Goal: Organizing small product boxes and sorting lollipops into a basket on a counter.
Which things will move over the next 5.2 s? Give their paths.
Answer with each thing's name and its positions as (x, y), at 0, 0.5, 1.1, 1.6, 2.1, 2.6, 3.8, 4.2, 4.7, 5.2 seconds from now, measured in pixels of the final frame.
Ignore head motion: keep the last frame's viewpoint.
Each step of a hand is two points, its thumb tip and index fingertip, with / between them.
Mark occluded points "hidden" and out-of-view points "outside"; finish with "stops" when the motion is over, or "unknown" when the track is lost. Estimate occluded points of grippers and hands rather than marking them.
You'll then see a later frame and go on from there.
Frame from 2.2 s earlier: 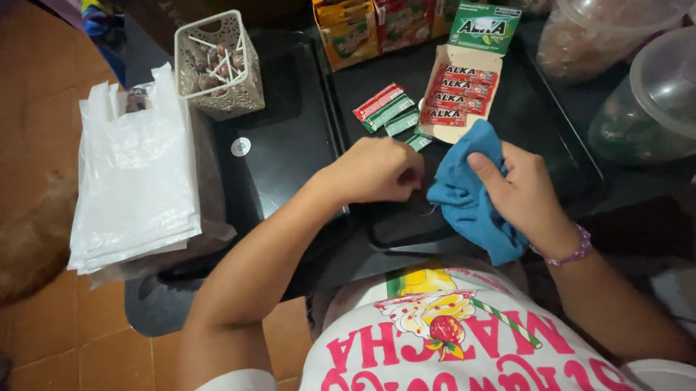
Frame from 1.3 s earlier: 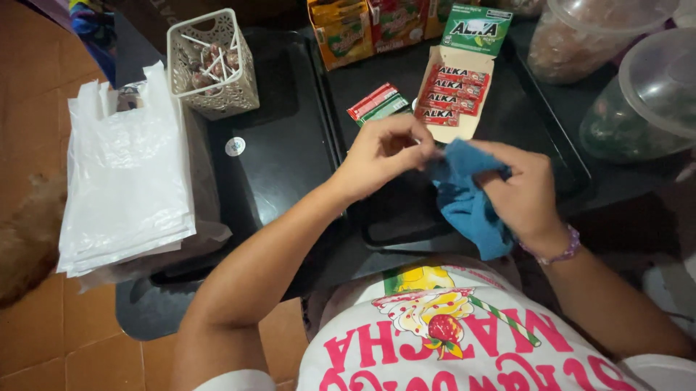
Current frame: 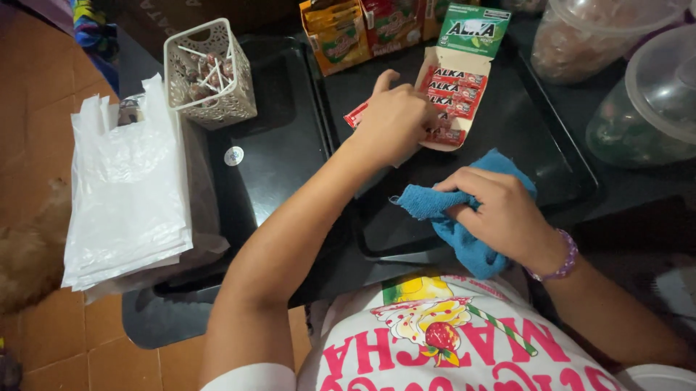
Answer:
blue cleaning cloth: (468, 215) (464, 217) (472, 199) (473, 211) (482, 213) (473, 218) (466, 214) (468, 210) (470, 218) (472, 204)
red ALKA candy pack: (356, 114) (379, 102) (408, 125) (457, 164) (458, 162) (441, 74) (452, 71) stops
green ALKA candy pack: (378, 121) (378, 121) (378, 121) (378, 121) (378, 121) (378, 121) (366, 118) (475, 157) (455, 160) (449, 175)
left hand: (409, 127)/(420, 133) (376, 98)/(376, 97) (474, 163)/(479, 155) (461, 162)/(457, 149) (442, 183)/(454, 152) (434, 84)/(427, 76) (360, 117)/(368, 117) (455, 183)/(459, 178) (457, 170)/(459, 165) (455, 195)/(458, 165)
right hand: (451, 202)/(436, 196) (452, 203)/(433, 198) (470, 163)/(468, 159) (470, 193)/(470, 184) (481, 174)/(480, 171) (457, 190)/(468, 198) (463, 172)/(462, 171) (458, 165)/(463, 180) (444, 180)/(468, 200) (465, 174)/(465, 143)

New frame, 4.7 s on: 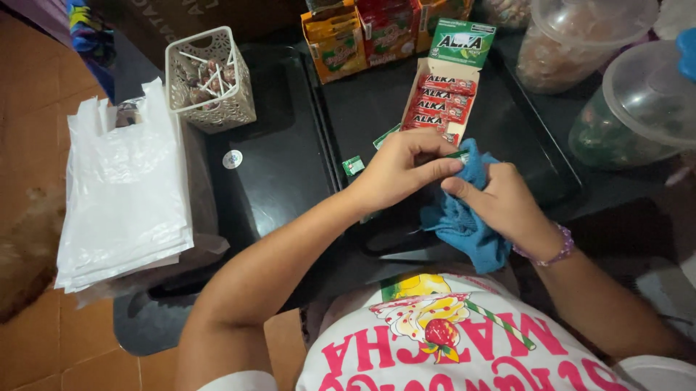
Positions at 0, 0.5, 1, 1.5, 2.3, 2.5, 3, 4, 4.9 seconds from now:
blue cleaning cloth: (470, 215) (474, 199) (474, 196) (482, 200) (476, 203) (476, 201) (467, 202) (476, 208) (474, 200)
green ALKA candy pack: (457, 159) (452, 171) hidden hidden (452, 94) (447, 84) stops
green ALKA candy pack: (386, 137) (386, 137) (386, 137) (386, 137) (386, 137) (386, 137) (387, 128) hidden (437, 101)
green ALKA candy pack: (403, 154) (403, 154) (403, 154) (403, 154) (403, 154) (403, 154) (403, 154) hidden (411, 139)
left hand: (460, 166)/(462, 161) (460, 188)/(462, 160) (437, 175)/(443, 171) (457, 75)/(466, 67) (426, 87)/(439, 70) (398, 132)/(398, 108) (386, 135)/(386, 129) (452, 183)/(453, 157) (409, 151)/(399, 134)
right hand: (445, 179)/(467, 197) (467, 171)/(467, 141) (473, 176)/(476, 128) (476, 191)/(457, 157) (463, 197)/(444, 161) (455, 196)/(442, 154) (451, 175)/(451, 154) (459, 180)/(456, 174) (459, 170)/(479, 190)

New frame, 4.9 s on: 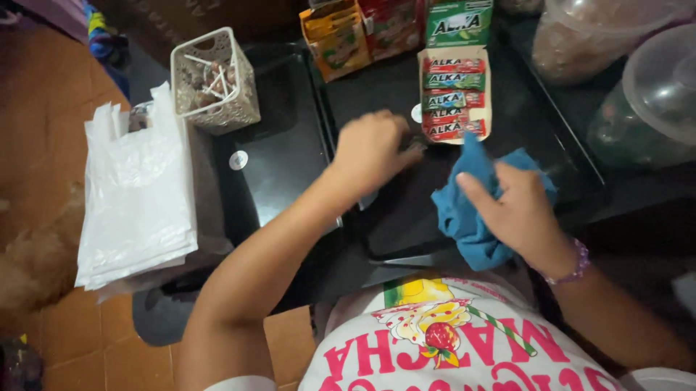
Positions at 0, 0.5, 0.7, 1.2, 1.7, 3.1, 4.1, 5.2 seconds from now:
blue cleaning cloth: (476, 209) (465, 205) (474, 217) (478, 216) (490, 213) (464, 217) (490, 211) (495, 201)
green ALKA candy pack: (413, 143) (445, 158) (445, 150) (446, 131) (446, 115) stops
small green wrapped candy: (358, 169) (358, 169) (358, 169) (358, 169) hidden hidden hidden (472, 81)
left hand: (412, 155)/(401, 138) (445, 176)/(447, 166) (459, 187)/(453, 182) (451, 189)/(454, 182) (444, 126)/(444, 105) (431, 180)/(441, 178) (474, 101)/(466, 98) (457, 89)/(465, 73)
right hand: (460, 177)/(482, 198) (469, 162)/(473, 139) (452, 188)/(449, 155) (453, 194)/(467, 197) (444, 189)/(472, 201) (439, 190)/(437, 151) (448, 190)/(485, 208) (451, 193)/(473, 203)

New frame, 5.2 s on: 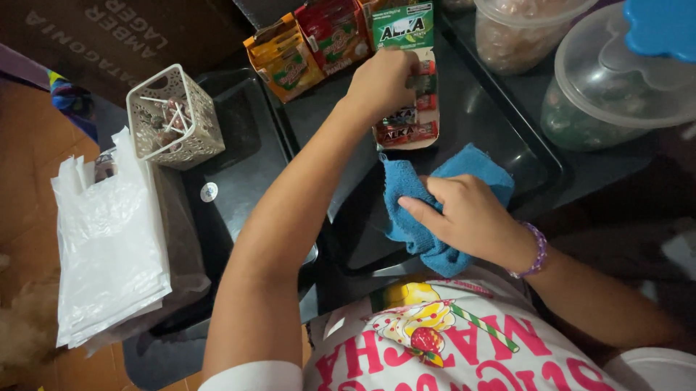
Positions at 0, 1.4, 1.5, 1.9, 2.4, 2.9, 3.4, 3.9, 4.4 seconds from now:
blue cleaning cloth: (437, 212) (496, 139) (501, 161) (478, 165) stops
ALKA cardboard display box: (408, 85) (408, 85) (405, 82) (379, 117) (383, 116) (378, 130) (373, 125) (247, 119) (249, 128)
small green wrapped candy: (419, 83) (240, 111) stops
left hand: (407, 92)/(412, 75) (370, 124)/(349, 97) (371, 117)/(349, 90) (342, 150)/(338, 129) (328, 111)/(341, 105) (324, 106)/(324, 112) (330, 115)/(322, 130) (207, 126)/(195, 130) (220, 140)/(218, 144)
right hand: (404, 203)/(428, 210) (494, 133)/(481, 86) (453, 161)/(458, 128) (407, 106)/(419, 74) (393, 88)/(398, 78) (386, 87)/(386, 72) (367, 101)/(392, 100) (363, 121)/(353, 94) (366, 128)/(355, 107)

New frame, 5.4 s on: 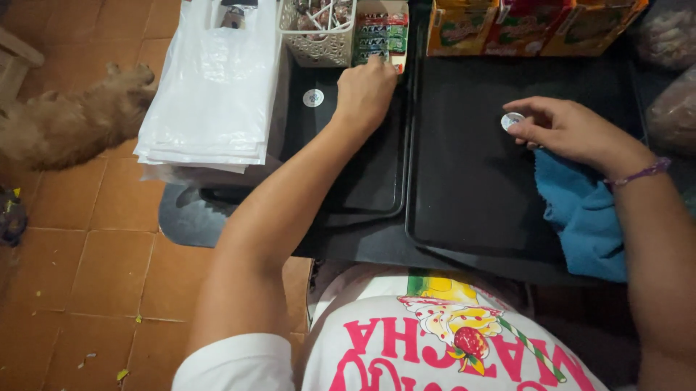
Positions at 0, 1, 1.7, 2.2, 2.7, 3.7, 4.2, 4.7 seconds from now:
blue cleaning cloth: (580, 215) (580, 215) (580, 215) (580, 215) (580, 215) (627, 175) (656, 167) (656, 167)
white lattice basket: (318, 26) (318, 26) (318, 26) (318, 26) (318, 26) (322, 24) (534, 55) (521, 108)
bunch of lollipops: (319, 15) (319, 15) (319, 15) (319, 15) (319, 15) (328, 9) (538, 69) (497, 100)
left hand: (378, 79)/(381, 84) (383, 79)/(391, 60) (417, 245)/(418, 160) (411, 235)/(413, 161) (424, 163)/(422, 109) (301, 39)/(307, 38) (494, 129)/(496, 125) (446, 71)/(454, 50)
right hand: (512, 130)/(502, 111) (505, 133)/(499, 115) (503, 121)/(501, 102) (497, 129)/(497, 106) (550, 184)/(559, 139) (559, 188)/(568, 155) (622, 114)/(534, 97) (559, 118)/(533, 95)

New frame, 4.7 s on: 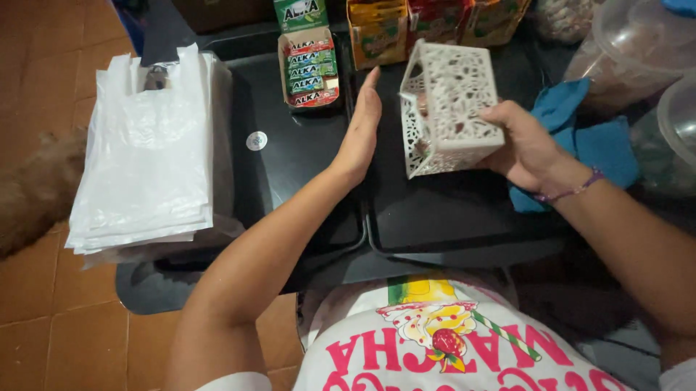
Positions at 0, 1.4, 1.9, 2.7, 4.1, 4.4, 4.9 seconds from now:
blue cleaning cloth: (574, 143) (574, 143) (574, 143) (554, 150) (483, 146) (483, 136) (554, 174)
white lattice basket: (450, 110) (539, 108) (560, 96) (423, 115) (430, 171) (422, 150) (441, 144)
bunch of lollipops: (426, 106) (440, 111) (440, 111) (440, 111) (440, 111) (440, 111) hidden
left hand: (370, 92)/(375, 68) (424, 145)/(421, 100) (431, 158)/(437, 115) (400, 108)/(414, 88) (481, 215)/(481, 211) (463, 197)/(459, 198) (383, 114)/(390, 81)
right hand: (485, 115)/(458, 95) (570, 132)/(572, 88) (607, 119)/(588, 79) (546, 183)/(552, 162) (489, 137)/(460, 102) (478, 141)/(446, 81) (552, 115)/(483, 102)

